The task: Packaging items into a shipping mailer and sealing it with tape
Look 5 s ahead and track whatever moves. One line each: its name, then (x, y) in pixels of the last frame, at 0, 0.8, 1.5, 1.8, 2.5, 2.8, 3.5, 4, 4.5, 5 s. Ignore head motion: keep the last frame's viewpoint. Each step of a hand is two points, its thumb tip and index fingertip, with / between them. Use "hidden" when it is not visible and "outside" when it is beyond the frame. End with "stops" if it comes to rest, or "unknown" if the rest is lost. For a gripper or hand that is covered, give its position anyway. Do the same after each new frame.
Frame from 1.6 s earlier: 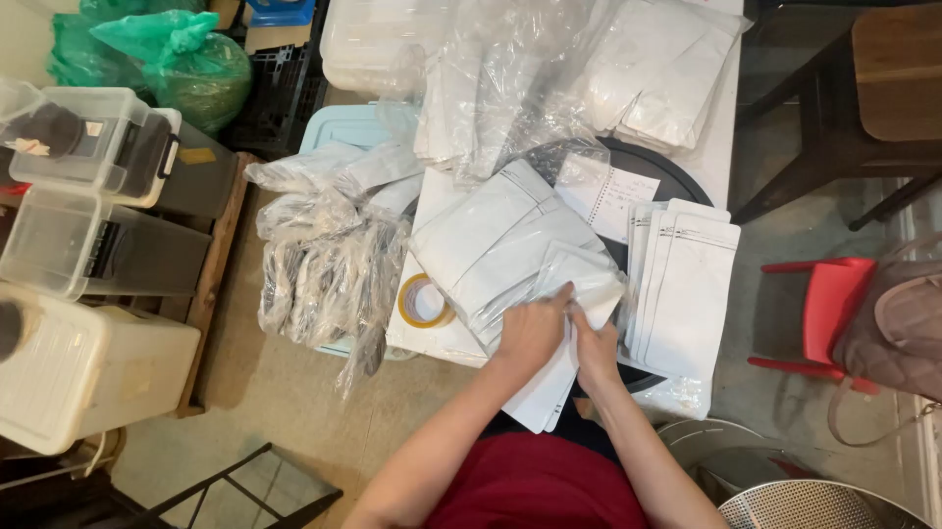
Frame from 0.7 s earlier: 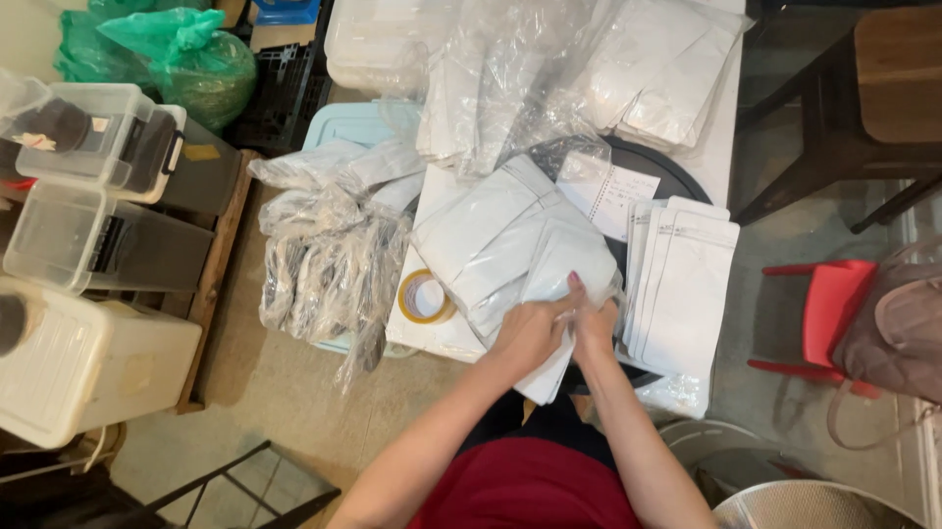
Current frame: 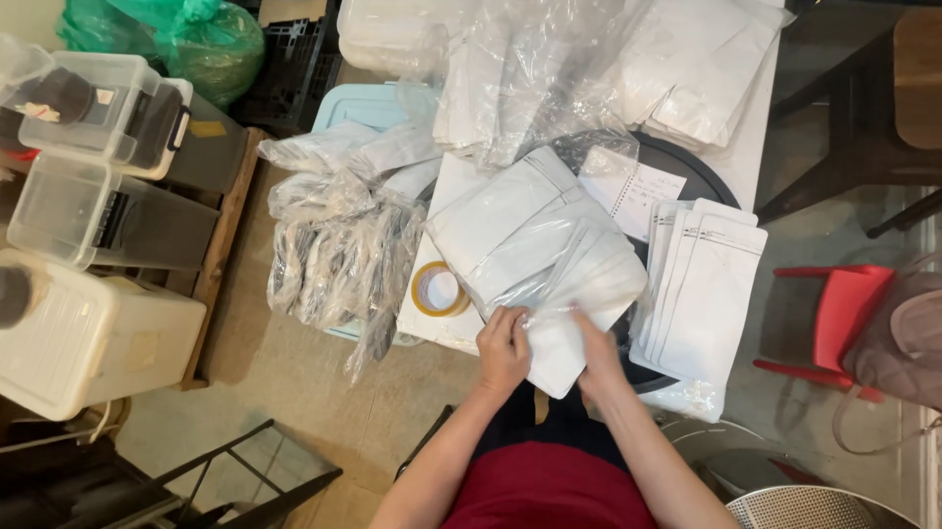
small stack of white pouches: (580, 316) (583, 296) (571, 288) (568, 288) (572, 288) (564, 289) (552, 280) stops
left hand: (520, 316)/(530, 313) (518, 339)/(531, 334) (527, 368)/(532, 372) (520, 358)/(518, 366) (510, 351)/(510, 321) (488, 329)/(487, 300) (511, 344)/(517, 333) (516, 341)/(523, 336) (523, 356)/(533, 353) (518, 348)/(525, 337)
right hand: (563, 301)/(567, 307) (546, 319)/(564, 315) (536, 303)/(571, 294) (534, 318)/(555, 306) (534, 329)/(553, 308) (524, 323)/(548, 301) (518, 288)/(547, 276) (537, 290)/(540, 285) (535, 287)/(545, 293) (545, 282)/(552, 299)

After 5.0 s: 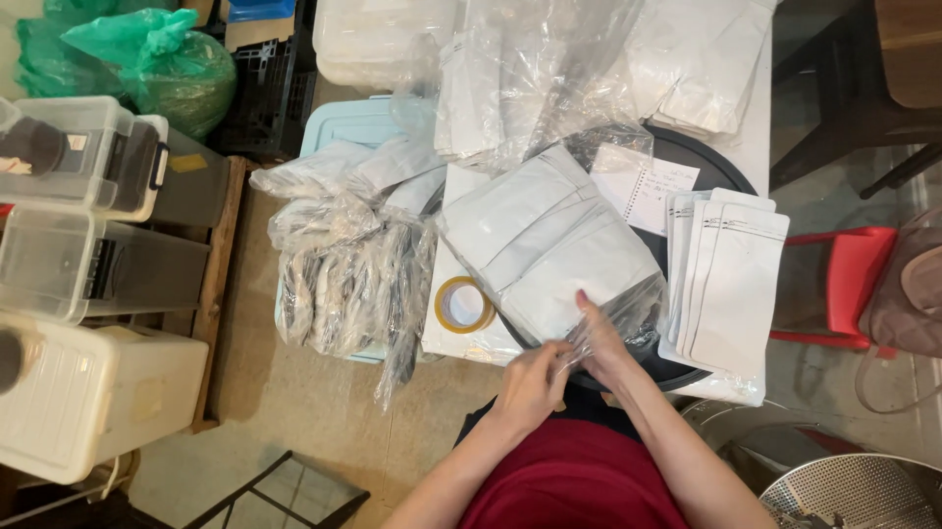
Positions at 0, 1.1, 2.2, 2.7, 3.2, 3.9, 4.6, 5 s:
clear plastic bag of white pouches: (549, 253) (543, 251) (552, 252) (521, 215) (521, 223) (552, 331) (547, 328) (538, 323)
left hand: (564, 362)/(570, 350) (550, 354)/(560, 333) (488, 158)/(527, 179) (427, 113)/(463, 119) (520, 207)/(517, 211) (528, 381)/(510, 388) (482, 362)/(464, 373) (464, 366)/(469, 366)
right hand: (579, 290)/(580, 303) (549, 303)/(551, 321) (539, 258)/(550, 205) (508, 217)/(501, 173) (523, 196)/(490, 165) (549, 379)/(533, 299) (485, 358)/(464, 289) (492, 353)/(481, 297)

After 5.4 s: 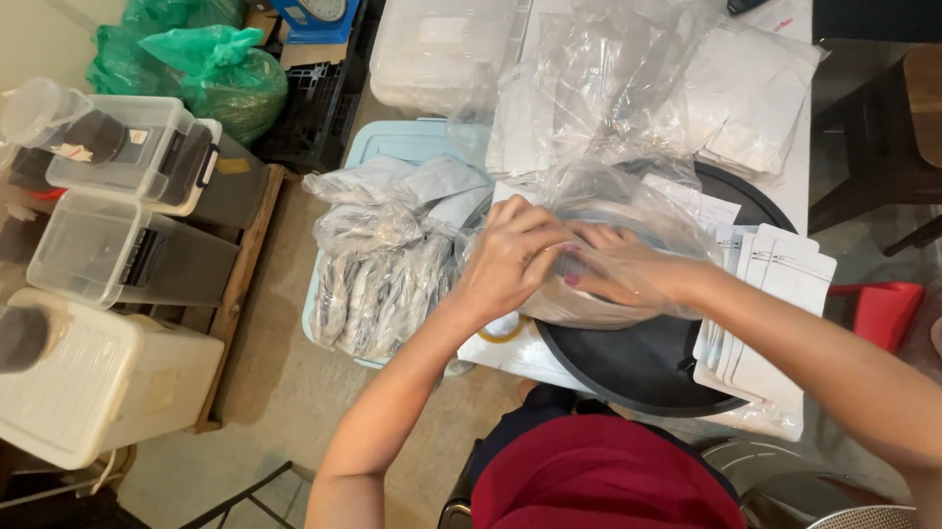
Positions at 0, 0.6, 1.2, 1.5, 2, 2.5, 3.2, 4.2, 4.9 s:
clear plastic bag of white pouches: (611, 253) (646, 269) (624, 275) (639, 277) (622, 277) (616, 274) (582, 276) (609, 283) (608, 280)
fanned stack of white pouches: (768, 316) (768, 316) (768, 316) (768, 316) (769, 290) outside (598, 232) (663, 219) (691, 267)
left hand: (563, 240)/(571, 245) (653, 157)/(671, 172) (600, 190)/(595, 208) (598, 179)/(594, 208) (624, 231)/(590, 224) (564, 237)/(590, 210) (569, 224)/(563, 170) (651, 191)/(662, 174) (638, 191)/(684, 155)
right hand: (566, 287)/(563, 260) (609, 247)/(615, 189) (632, 306)/(624, 291) (692, 297)/(791, 272) (724, 311)/(774, 276) (892, 262)/outside (628, 275)/(635, 220) (660, 203)/(691, 188) (692, 251)/(716, 241)

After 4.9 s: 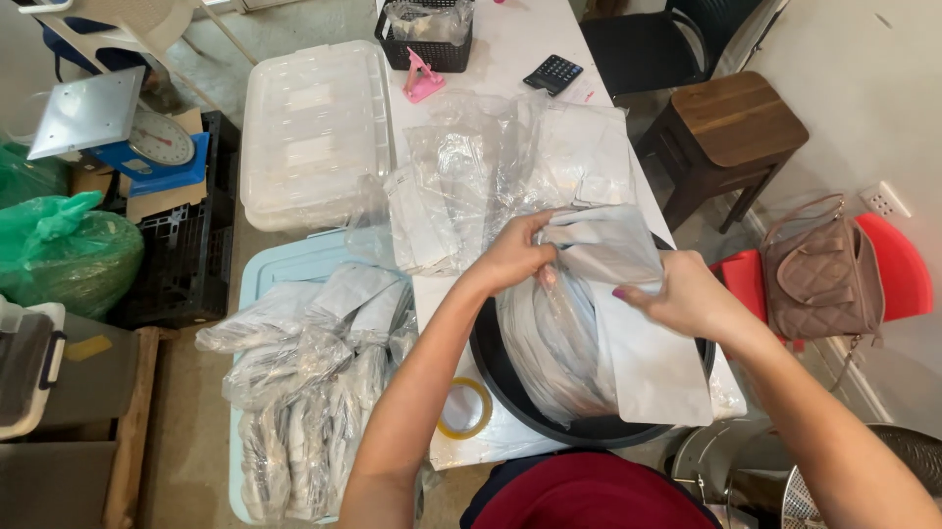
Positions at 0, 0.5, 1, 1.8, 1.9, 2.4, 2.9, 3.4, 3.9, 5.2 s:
clear plastic bag of white pouches: (559, 341) (564, 342) (571, 349) (607, 320) (611, 312) (616, 320) (595, 323) (578, 346) (564, 348) (576, 351)
fanned stack of white pouches: (636, 316) (653, 331) (654, 352) (707, 329) (717, 326) (717, 331) (683, 333) (655, 352) (654, 351) (649, 341)
left hand: (554, 258)/(577, 218) (553, 249)/(582, 213) (582, 278)/(579, 208) (652, 238)/(658, 223) (647, 254)/(652, 230) (632, 234)/(643, 224) (602, 286)/(599, 244) (613, 259)/(549, 212) (557, 257)/(555, 234) (564, 300)/(551, 233)
right hand: (619, 295)/(630, 279) (594, 248)/(580, 230) (586, 291)/(596, 206) (634, 230)/(641, 212) (634, 231)/(635, 207) (628, 294)/(638, 262) (602, 276)/(600, 257) (585, 303)/(587, 258) (564, 310)/(590, 244) (563, 286)/(574, 207)

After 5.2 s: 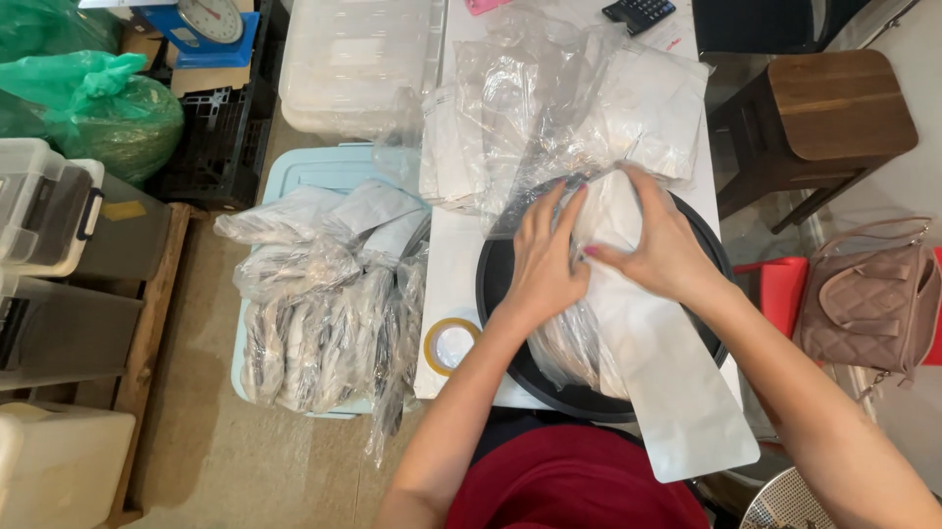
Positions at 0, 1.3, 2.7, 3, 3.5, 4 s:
clear plastic bag of white pouches: (577, 320) (589, 314) (597, 307) (607, 297) (616, 298) (602, 301)
fanned stack of white pouches: (655, 331) (641, 319) (644, 308) (652, 311) (655, 323) (632, 320)
left hand: (578, 265)/(583, 188) (586, 270)/(596, 202) (575, 243)/(576, 199) (585, 173)/(597, 177) (603, 167)/(619, 167) (568, 176)/(583, 172)
right hand: (579, 249)/(616, 164) (598, 256)/(607, 191) (609, 254)/(635, 177) (626, 253)/(623, 192) (606, 251)/(622, 176) (568, 249)/(587, 190)

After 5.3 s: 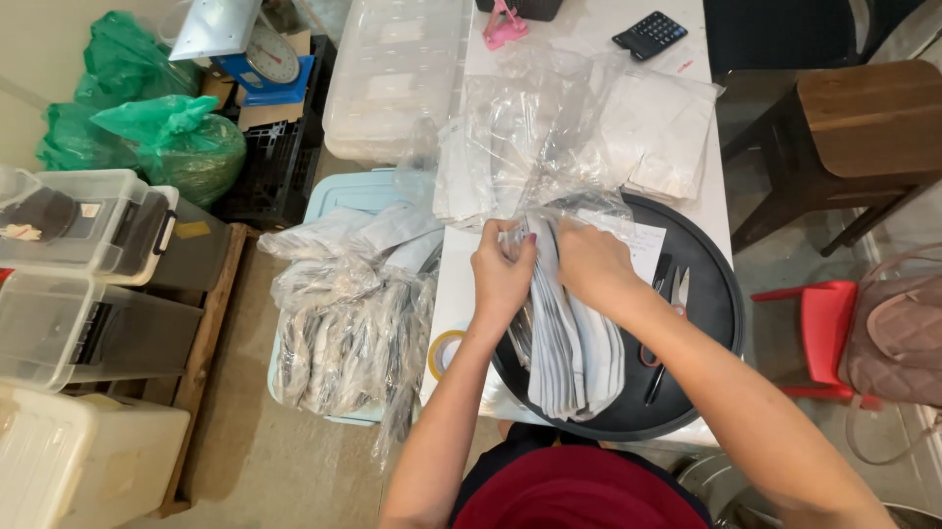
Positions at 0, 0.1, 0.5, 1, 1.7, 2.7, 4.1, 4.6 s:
fanned stack of white pouches: (574, 326) (574, 325) (565, 325) (567, 311) (571, 315) (561, 310) stops
left hand: (531, 240)/(516, 231) (535, 240)/(520, 228) (518, 242)/(506, 233) (551, 321)/(542, 318) (583, 411)/(567, 377) (562, 402)/(549, 376) (564, 400)/(541, 380) (581, 403)/(546, 377)
right hand: (566, 260)/(568, 245) (568, 263)/(570, 242) (546, 255)/(549, 233) (549, 316)/(566, 281) (586, 347)/(583, 283) (559, 391)/(588, 338) (568, 402)/(573, 373) (564, 386)/(599, 387)

